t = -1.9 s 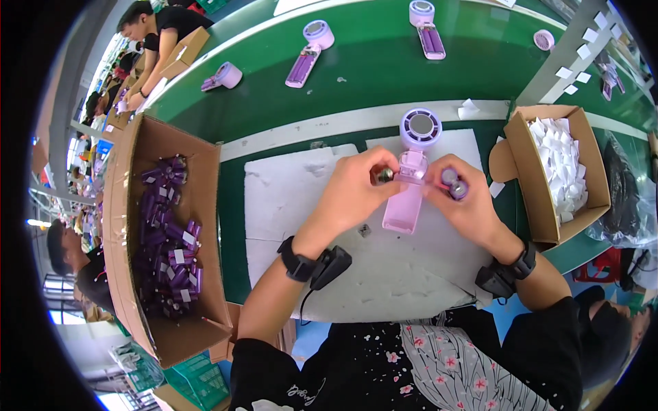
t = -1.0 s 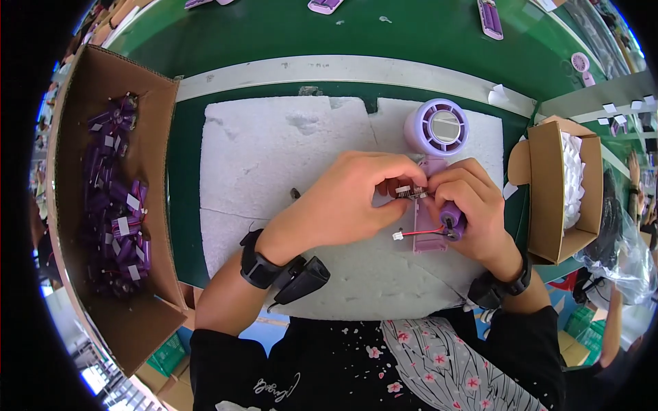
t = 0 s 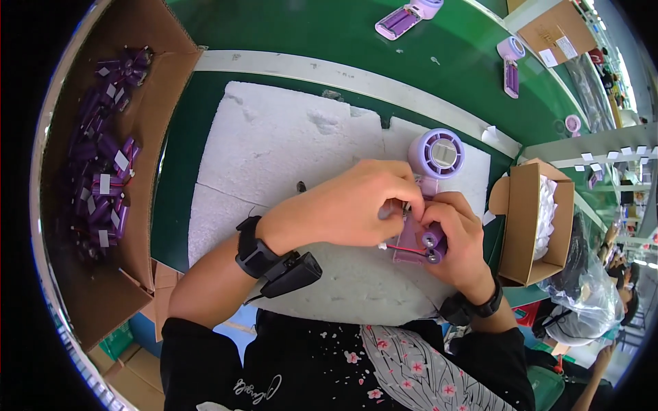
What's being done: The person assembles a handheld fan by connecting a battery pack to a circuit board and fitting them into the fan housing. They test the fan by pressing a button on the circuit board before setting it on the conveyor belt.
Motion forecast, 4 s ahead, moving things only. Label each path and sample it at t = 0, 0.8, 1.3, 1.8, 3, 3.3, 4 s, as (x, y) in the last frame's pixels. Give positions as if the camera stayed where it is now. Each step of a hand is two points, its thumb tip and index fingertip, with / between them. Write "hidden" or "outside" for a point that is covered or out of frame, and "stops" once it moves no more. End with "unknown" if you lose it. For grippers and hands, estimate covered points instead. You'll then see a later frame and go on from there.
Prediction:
purple battery pack: (435, 242) (454, 226) (447, 221) (450, 222) (451, 221) (452, 222) (449, 230)
small green circuit board: (405, 209) (396, 196) (395, 188) (397, 191) (404, 192) (408, 189) (418, 193)
left hand: (395, 214)/(415, 214) (405, 221)/(408, 210) (410, 206)/(409, 203) (409, 209)/(410, 206) (394, 214)/(411, 191) (402, 215)/(412, 185) (400, 207)/(426, 187)
right hand: (421, 228)/(424, 223) (421, 216)/(428, 208) (412, 217)/(414, 203) (414, 214)/(416, 203) (416, 217)/(420, 205) (416, 216)/(420, 206) (414, 223)/(416, 206)

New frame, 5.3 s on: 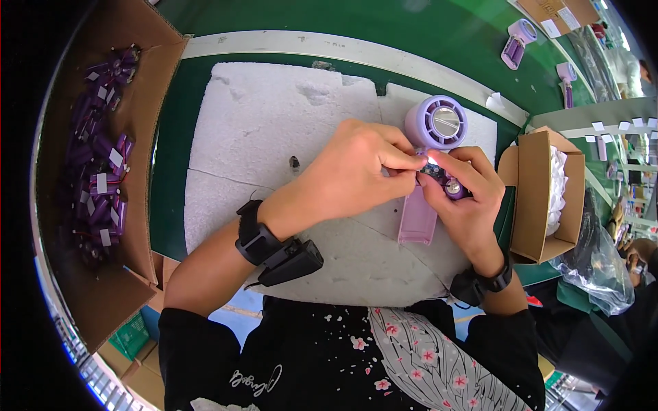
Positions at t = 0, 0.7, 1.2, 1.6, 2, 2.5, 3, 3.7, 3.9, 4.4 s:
lilac handheld fan housing: (426, 162) (425, 174) (425, 174) (425, 172) (424, 172) (425, 169) (413, 148) (410, 149) (408, 143) (410, 140)
purple battery pack: (455, 188) (459, 184) (457, 194) (457, 200) (456, 199) (460, 189) (448, 184) (440, 178) stops
small green circuit board: (433, 170) (426, 165) (424, 172) (425, 171) (427, 169) (428, 180) (411, 153) (408, 157) (404, 152) (408, 147)
left hand: (404, 176)/(422, 162) (408, 178)/(425, 154) (410, 187)/(426, 160) (410, 186)/(427, 157) (414, 180)/(431, 155) (411, 171)/(434, 168) (391, 159)/(423, 147) (390, 165)/(420, 149) (388, 162)/(417, 147) (395, 156)/(420, 139)
right hand: (424, 178)/(432, 151) (435, 172)/(444, 161) (432, 180)/(439, 167) (433, 181)/(439, 168) (432, 179)/(437, 164) (433, 197)/(442, 180) (455, 177)/(454, 153) (451, 190)/(455, 186) (456, 187)/(460, 183) (457, 191)/(460, 183)

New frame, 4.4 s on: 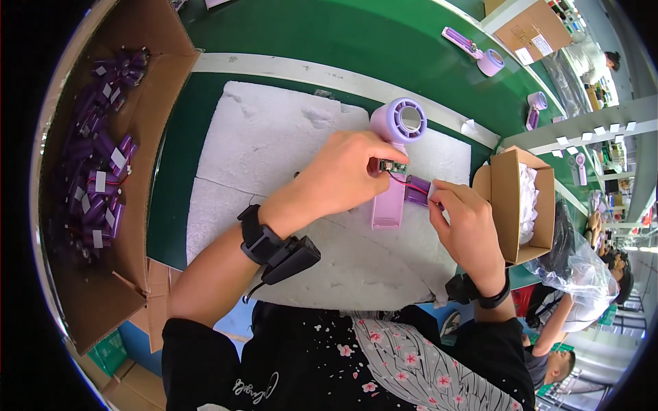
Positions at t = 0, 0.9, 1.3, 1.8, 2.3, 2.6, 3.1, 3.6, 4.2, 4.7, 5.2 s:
lilac handheld fan housing: (394, 160) (380, 161) (385, 150) (387, 149) (383, 151) (390, 151) (386, 144) (386, 145) (384, 151) stops
purple battery pack: (422, 192) (431, 191) (436, 211) (449, 193) (404, 225) (397, 217) (396, 216) (399, 206) (400, 201) stops
small green circuit board: (392, 166) (397, 166) (395, 169) (396, 171) (398, 171) (401, 174) (402, 174) (405, 171) stops
right hand: (436, 205)/(439, 198) (421, 206)/(420, 173) (436, 254)/(419, 178) (473, 234)/(423, 157) (400, 264)/(399, 197) (397, 248)/(395, 196) (399, 247)/(399, 199) (404, 237)/(405, 196) (404, 237)/(406, 196) (400, 230)/(406, 200) (406, 231)/(419, 207)

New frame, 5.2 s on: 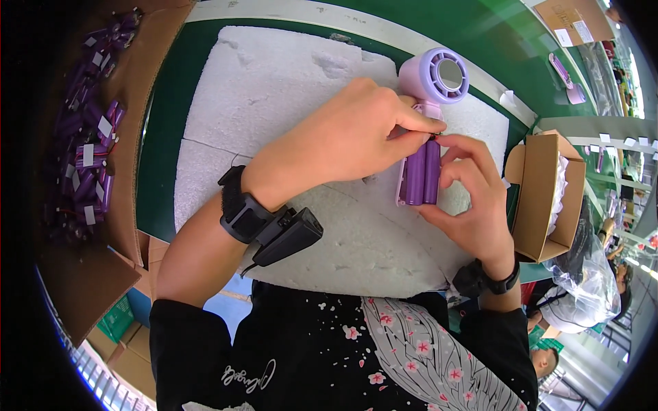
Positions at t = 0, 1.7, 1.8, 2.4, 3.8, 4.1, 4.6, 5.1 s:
lilac handheld fan housing: (428, 123) (428, 148) (430, 145) (553, 40) stops
purple battery pack: (423, 173) (406, 215) (409, 209) (554, 51) stops
small green circuit board: (435, 135) (434, 150) (435, 147) hidden hidden hidden hidden hidden
lilac handheld fan housing: hidden outside outside outside (443, 154) (451, 157) (451, 157) (442, 156)
purple battery pack: hidden hidden hidden hidden hidden (127, 107) (469, 185) (460, 176)
left hand: (416, 139)/(438, 125) (427, 171)/(452, 138) (429, 167)/(454, 129) outside (146, 118)/(129, 114) (134, 95)/(132, 104) (434, 178)/(436, 155) (405, 177)/(417, 161)
right hand: (425, 206)/(444, 182) (430, 204)/(437, 165) (429, 198)/(437, 159) (422, 147)/(430, 132) (439, 156)/(458, 112) (454, 153)/(479, 117) (438, 177)/(451, 164) (438, 165)/(452, 154)

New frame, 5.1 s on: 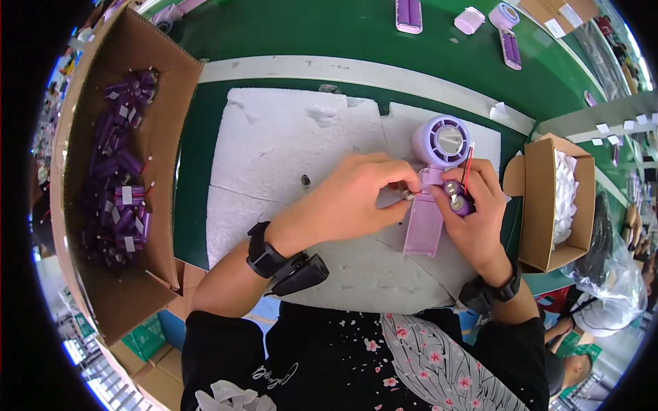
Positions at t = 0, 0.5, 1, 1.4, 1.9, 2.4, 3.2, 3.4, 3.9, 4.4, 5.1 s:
purple battery pack: (458, 198) (455, 216) (449, 223) (471, 220) (467, 228) (470, 215) (468, 219) (469, 218) (469, 217) (478, 218) (468, 210)
small green circuit board: (407, 193) (416, 198) (419, 203) (416, 193) (409, 183) (405, 180) (411, 184) (414, 184) (417, 180) (436, 186) (445, 185)
left hand: (404, 204)/(412, 189) (408, 209)/(425, 194) (403, 201)/(421, 196) (409, 209)/(424, 195) (426, 208)/(422, 195) (417, 203)/(412, 198) (402, 211)/(417, 189) (405, 210)/(419, 184) (414, 205)/(422, 176) (409, 201)/(439, 177) (414, 195)/(434, 178)
right hand: (437, 190)/(447, 178) (433, 206)/(438, 195) (430, 214)/(436, 201) (442, 217)/(452, 199) (438, 221)/(441, 204) (440, 210)/(442, 196) (440, 208)/(437, 197) (442, 206)/(440, 195) (441, 204)/(443, 193) (439, 212)/(443, 198) (435, 201)/(449, 176)

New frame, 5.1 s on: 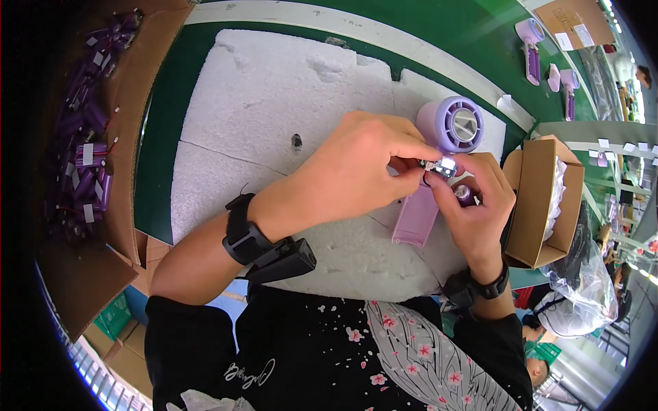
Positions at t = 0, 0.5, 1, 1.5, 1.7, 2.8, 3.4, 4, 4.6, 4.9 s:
lilac handheld fan housing: (433, 167) (433, 170) (431, 168) (436, 169) (433, 167) (429, 166) (430, 167) (416, 141) (411, 131) (412, 133)
purple battery pack: (465, 195) (464, 193) (463, 189) (470, 195) (468, 194) (465, 200) (469, 196) (450, 200) (442, 173) (441, 174)
small green circuit board: (440, 166) (443, 166) (441, 165) (438, 167) (440, 165) (429, 174) (438, 172) (412, 150) (408, 137) (409, 139)
left hand: (412, 173)/(436, 157) (412, 170)/(434, 157) (411, 168)/(434, 156) (413, 181)/(437, 159) (416, 183)/(441, 154) (401, 180)/(435, 156) (411, 173)/(439, 157) (393, 152)/(428, 143) (389, 147)/(418, 133) (393, 147)/(420, 133)
right hand: (430, 182)/(449, 158) (430, 180)/(452, 157) (430, 176)/(450, 151) (443, 176)/(456, 160) (443, 175)/(456, 160) (433, 185)/(442, 173) (438, 181)/(449, 169) (432, 218)/(437, 166) (456, 181)/(465, 168) (456, 189)/(459, 182)

